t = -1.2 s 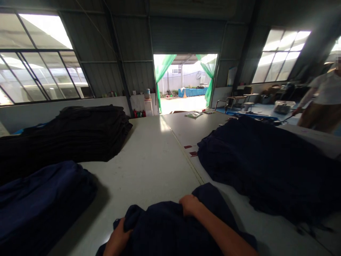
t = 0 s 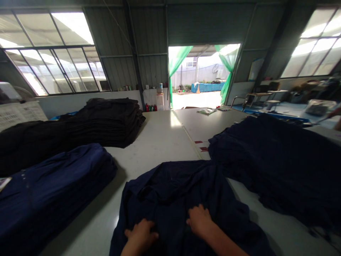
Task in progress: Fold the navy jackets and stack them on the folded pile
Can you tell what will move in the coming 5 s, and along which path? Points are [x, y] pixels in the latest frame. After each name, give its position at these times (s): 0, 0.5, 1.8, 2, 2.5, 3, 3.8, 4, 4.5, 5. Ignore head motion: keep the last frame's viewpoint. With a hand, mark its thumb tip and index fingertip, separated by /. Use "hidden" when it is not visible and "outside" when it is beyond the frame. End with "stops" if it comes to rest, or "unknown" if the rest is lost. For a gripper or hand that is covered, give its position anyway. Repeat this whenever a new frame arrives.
navy jacket with hang tag: [178, 210] [172, 205] [179, 221] [181, 222] [181, 226] [181, 228] [178, 229] [179, 229] [176, 227] [174, 225]
left hand: [153, 236]/[155, 222] [140, 178]/[139, 169] outside/[145, 239] outside/[143, 236] [118, 240]/[133, 221] [120, 238]/[129, 236] outside/[132, 234] outside/[123, 244] outside/[125, 228] [139, 253]/[135, 228]
right hand: [190, 221]/[187, 213] [181, 169]/[178, 162] [183, 240]/[181, 214] [191, 244]/[186, 219] [170, 220]/[174, 199] [170, 222]/[167, 202] [183, 238]/[181, 215] [181, 234]/[183, 213] outside/[170, 228] outside/[174, 224]

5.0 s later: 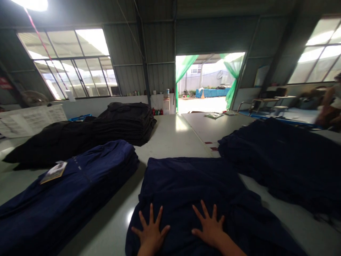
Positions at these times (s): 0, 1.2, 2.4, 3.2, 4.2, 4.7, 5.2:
navy jacket with hang tag: [194, 206] [187, 212] [184, 212] [185, 216] [189, 214] [186, 212] [184, 212]
left hand: [168, 224]/[162, 207] outside/[239, 235] unknown
right hand: [195, 230]/[194, 206] [241, 216]/[235, 214] [257, 248]/[232, 218] [225, 196]/[219, 185] [226, 255]/[208, 228] [222, 242]/[222, 216] [231, 243]/[226, 221]

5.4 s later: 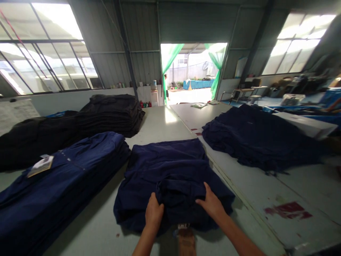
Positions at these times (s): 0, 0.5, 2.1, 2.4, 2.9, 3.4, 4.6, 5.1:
left hand: [159, 205]/[157, 196] [148, 209]/[149, 197] unknown
right hand: [203, 198]/[203, 184] [210, 199]/[203, 188] [218, 199]/[210, 193] [220, 199]/[210, 191] [201, 200]/[189, 191] [201, 196]/[198, 198] [189, 193]/[186, 182] [190, 190]/[187, 179]

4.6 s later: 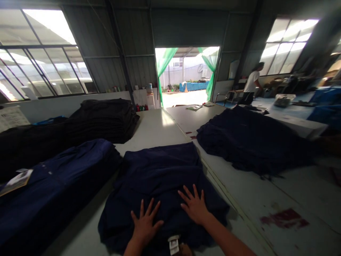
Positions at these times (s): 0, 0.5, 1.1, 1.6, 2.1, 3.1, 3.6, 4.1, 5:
navy jacket with hang tag: [163, 196] [162, 193] [164, 192] [162, 177] [162, 167] [163, 165] [161, 170] [167, 186] [161, 207]
left hand: [161, 222]/[160, 203] [163, 214]/[160, 198] [160, 200]/[162, 198] [151, 169]/[153, 167] [147, 155]/[149, 151] [151, 154]/[152, 150] [148, 153]/[149, 153] [140, 164]/[146, 162] [136, 230]/[152, 206]
right hand: [181, 204]/[178, 192] [182, 201]/[179, 188] [183, 191]/[181, 187] [173, 160]/[170, 158] [169, 150]/[169, 148] [168, 150]/[167, 147] [173, 150]/[171, 149] [179, 158]/[175, 157] [203, 209]/[188, 200]

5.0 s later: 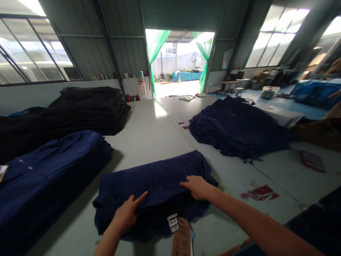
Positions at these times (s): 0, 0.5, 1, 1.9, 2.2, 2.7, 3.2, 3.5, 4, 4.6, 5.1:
navy jacket with hang tag: [155, 192] [156, 197] [157, 197] [157, 193] [156, 194] [157, 195] [158, 185] [161, 200] [158, 201] [162, 198] [161, 201]
left hand: [130, 215]/[146, 193] [139, 237]/[147, 212] [160, 234]/[160, 211] [158, 209]/[162, 202] [162, 221]/[163, 204] [139, 236]/[153, 207] [128, 208]/[139, 192] [116, 193]/[124, 185] [132, 190]/[140, 179] [163, 189]/[157, 180] [148, 197]/[150, 191]
right hand: [193, 192]/[180, 184] [195, 214]/[183, 196] [188, 225]/[177, 204] [173, 204]/[169, 197] [174, 216]/[171, 201] [200, 214]/[182, 197] [195, 180]/[184, 177] [203, 167]/[190, 164] [182, 173]/[175, 170] [168, 185]/[165, 184] [158, 194]/[152, 188]

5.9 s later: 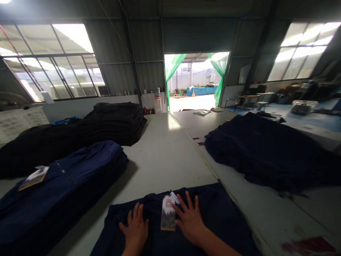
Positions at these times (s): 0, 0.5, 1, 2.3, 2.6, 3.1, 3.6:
navy jacket with hang tag: [173, 224] [168, 221] [152, 219] [139, 227] [130, 230] [72, 231] [12, 204]
left hand: [144, 218]/[144, 204] [134, 220]/[129, 209] [103, 239]/[105, 223] outside outside outside outside
right hand: [176, 221]/[172, 204] [180, 207]/[177, 194] [163, 210]/[161, 197] [161, 192]/[155, 188] [155, 191]/[151, 190] [130, 166]/[129, 162] [79, 132]/[77, 130]

